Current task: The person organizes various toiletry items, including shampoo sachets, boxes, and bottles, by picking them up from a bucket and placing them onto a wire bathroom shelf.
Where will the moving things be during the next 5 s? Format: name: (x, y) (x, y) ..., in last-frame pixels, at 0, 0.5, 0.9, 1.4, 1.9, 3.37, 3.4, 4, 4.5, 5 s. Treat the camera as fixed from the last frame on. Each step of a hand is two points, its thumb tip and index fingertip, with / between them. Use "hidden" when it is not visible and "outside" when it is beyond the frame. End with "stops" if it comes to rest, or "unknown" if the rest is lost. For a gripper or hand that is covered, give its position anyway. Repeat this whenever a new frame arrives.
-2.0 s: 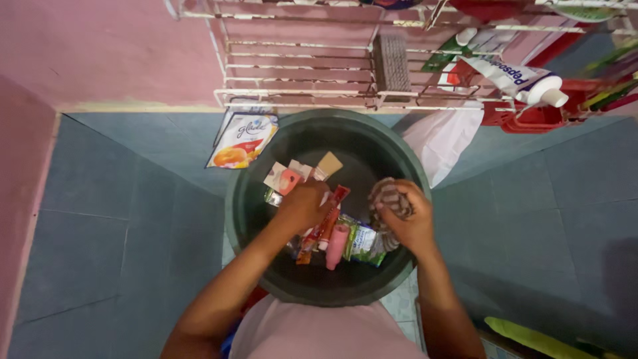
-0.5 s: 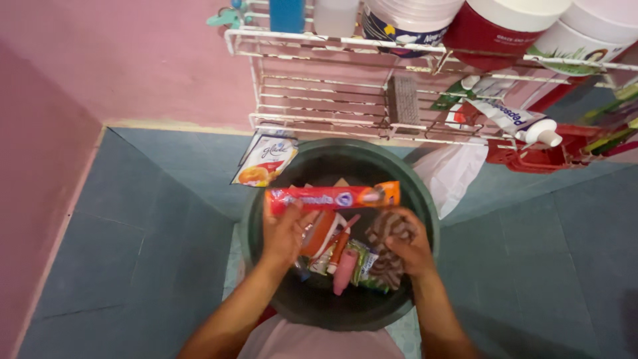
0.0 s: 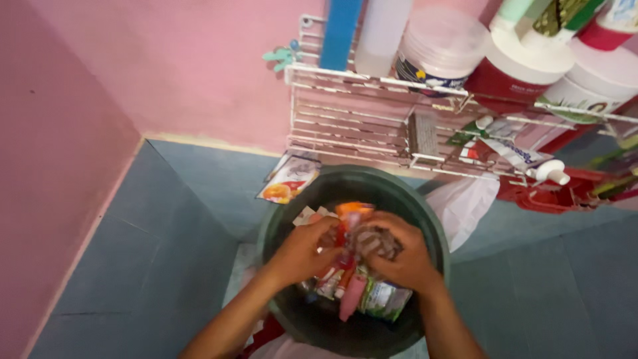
red and orange Formula toothbrush pack: (346, 231) (202, 96) outside outside outside (312, 28) (311, 28) (310, 31) (306, 28) (315, 32)
brown striped cloth: (376, 242) (345, 231) (354, 229) (359, 231) (361, 234) (359, 239) (359, 239) (359, 242) stops
left hand: (336, 253)/(338, 231) (215, 106)/(208, 112) outside outside (308, 0)/outside outside outside outside (247, 82)/(254, 67) (302, 97)/(288, 96)
right hand: (371, 252)/(369, 224) (345, 233)/(341, 203) (352, 236)/(347, 206) (357, 236)/(355, 208) (355, 237)/(355, 210) (353, 243)/(355, 217) (353, 243)/(354, 216) (354, 246)/(354, 218) (358, 247)/(359, 220) (359, 249)/(362, 223)

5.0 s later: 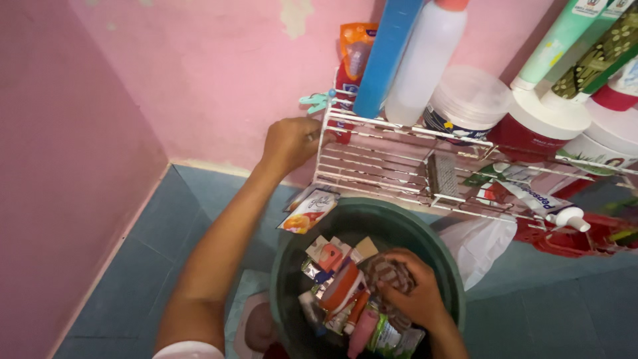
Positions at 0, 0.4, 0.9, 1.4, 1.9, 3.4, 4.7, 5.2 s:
red and orange Formula toothbrush pack: (348, 83) (346, 86) (339, 129) stops
brown striped cloth: (387, 279) (392, 283) (414, 292) (424, 306) (432, 311) (407, 326) (421, 328) (424, 304)
pink and coral soap box: (325, 253) (325, 253) (325, 253) (341, 264) (359, 268) (384, 297) (375, 279) (377, 287)
left hand: (334, 138)/(320, 136) (334, 141)/(319, 136) (304, 212)/(305, 219) (333, 267)/(345, 253) (357, 292)/(356, 261) (386, 333)/(397, 288) (382, 306)/(380, 267) (373, 293)/(380, 264)
right hand: (382, 284)/(386, 258) (386, 288)/(389, 263) (408, 291)/(415, 271) (417, 301)/(422, 284) (425, 307)/(432, 288) (400, 334)/(403, 307) (415, 339)/(413, 306) (420, 306)/(429, 281)

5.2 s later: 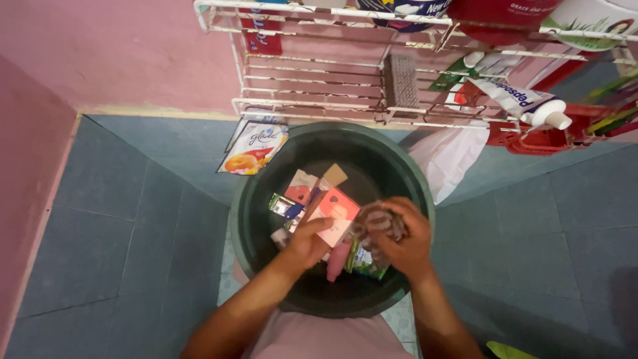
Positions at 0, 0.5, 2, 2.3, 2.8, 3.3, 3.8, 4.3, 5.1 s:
brown striped cloth: (379, 227) (374, 211) (334, 241) (366, 201) (368, 204) (370, 203) (364, 199) (381, 188) (338, 215)
pink and coral soap box: (333, 215) (335, 207) (340, 204) (337, 226) (337, 220) (343, 228) (341, 229) (339, 225) (326, 194)
left hand: (329, 222)/(337, 191) (319, 219)/(342, 178) (309, 201)/(342, 190) (322, 209)/(348, 197) (327, 218)/(342, 190) (359, 256)/(353, 190) (351, 250)/(352, 185) (351, 259)/(342, 190) (307, 193)/(343, 193)
right hand: (376, 229)/(383, 204) (364, 208)/(379, 184) (326, 247)/(329, 219) (359, 201)/(368, 182) (361, 203)/(373, 183) (359, 207)/(366, 183) (358, 202)/(363, 181) (373, 193)/(380, 171) (331, 220)/(344, 197)

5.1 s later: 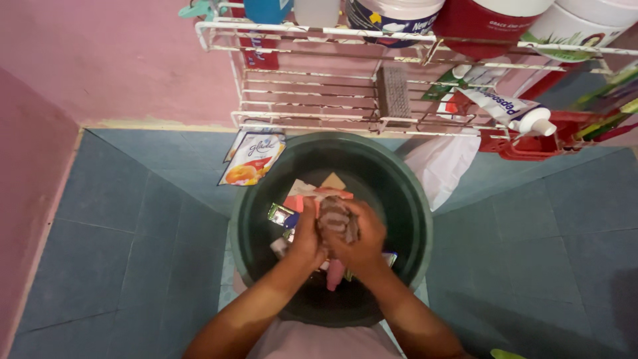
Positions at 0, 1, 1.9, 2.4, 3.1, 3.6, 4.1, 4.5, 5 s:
brown striped cloth: (336, 219) (361, 204) (351, 211) (356, 207) (362, 216) (373, 209) (339, 190) (296, 148) (298, 122)
pink and coral soap box: (324, 199) (320, 209) (320, 205) (321, 208) (318, 206) (327, 188) (299, 149) (274, 83) (274, 80)
left hand: (305, 199)/(340, 198) (303, 204)/(325, 190) (311, 197)/(309, 193) (317, 202)/(309, 194) (311, 195)/(309, 186) (299, 200)/(288, 196) (292, 188)/(268, 140) (262, 109)/(237, 89) (245, 82)/(228, 84)
right hand: (329, 224)/(341, 202) (354, 202)/(366, 186) (342, 216)/(359, 198) (343, 206)/(359, 192) (346, 215)/(364, 197) (358, 202)/(372, 183) (321, 192)/(333, 153) (283, 152)/(284, 102) (282, 125)/(277, 82)

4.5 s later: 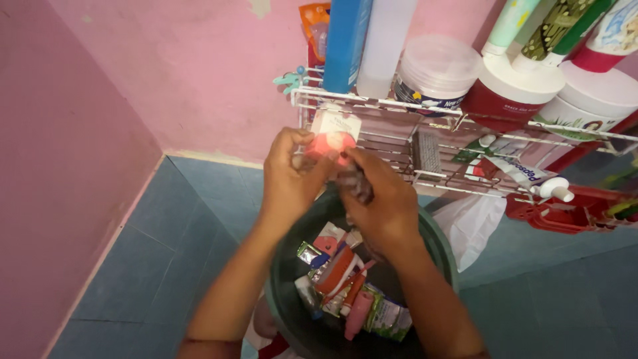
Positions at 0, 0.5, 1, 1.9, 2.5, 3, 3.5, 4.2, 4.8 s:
brown striped cloth: (355, 186) (358, 168) (360, 159) (351, 157) (352, 157) (374, 175) (416, 259) (425, 274) (402, 273)
pink and coral soap box: (329, 238) (329, 238) (329, 238) (329, 238) (329, 238) (329, 238) (343, 243) (353, 244) (373, 257)
left hand: (332, 155)/(315, 139) (320, 135)/(305, 135) (328, 168)/(300, 132) (311, 155)/(298, 128) (309, 155)/(299, 129) (321, 183)/(295, 150) (344, 243)/(351, 226) (350, 265)/(358, 228) (370, 269)/(380, 236)
right hand: (343, 189)/(351, 152) (345, 168)/(345, 137) (345, 167)/(351, 135) (339, 169)/(336, 147) (339, 170)/(338, 145) (365, 186)/(365, 152) (413, 262)/(415, 235) (417, 269)/(427, 249) (389, 277)/(400, 256)

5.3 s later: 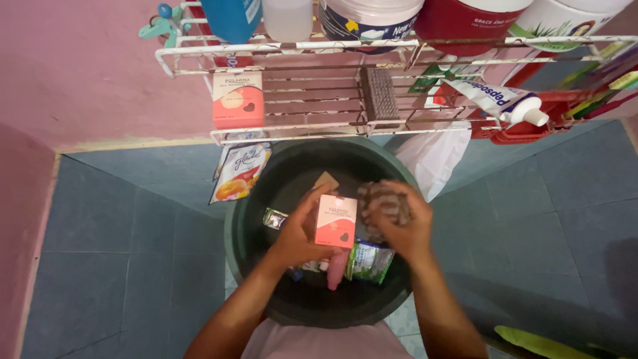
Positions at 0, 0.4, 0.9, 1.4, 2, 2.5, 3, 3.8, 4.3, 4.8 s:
brown striped cloth: (382, 206) (359, 219) (340, 236) (332, 246) (350, 231) (354, 257) (333, 245) (351, 219) stops
pink and coral soap box: (336, 220) (334, 221) (334, 218) (331, 217) (330, 223) (322, 212) (329, 215) (327, 233) stops
left hand: (339, 252)/(331, 187) (341, 250)/(333, 189) (337, 256)/(327, 182) (335, 258)/(319, 183) (335, 255)/(326, 187) (331, 246)/(318, 184) (332, 256)/(331, 192) (330, 254)/(331, 195) stops
right hand: (373, 208)/(381, 181) (349, 219)/(351, 201) (338, 239)/(334, 222) (330, 250)/(327, 237) (339, 233)/(345, 218) (347, 259)/(352, 235) (334, 260)/(325, 247) (341, 217)/(347, 197) stops

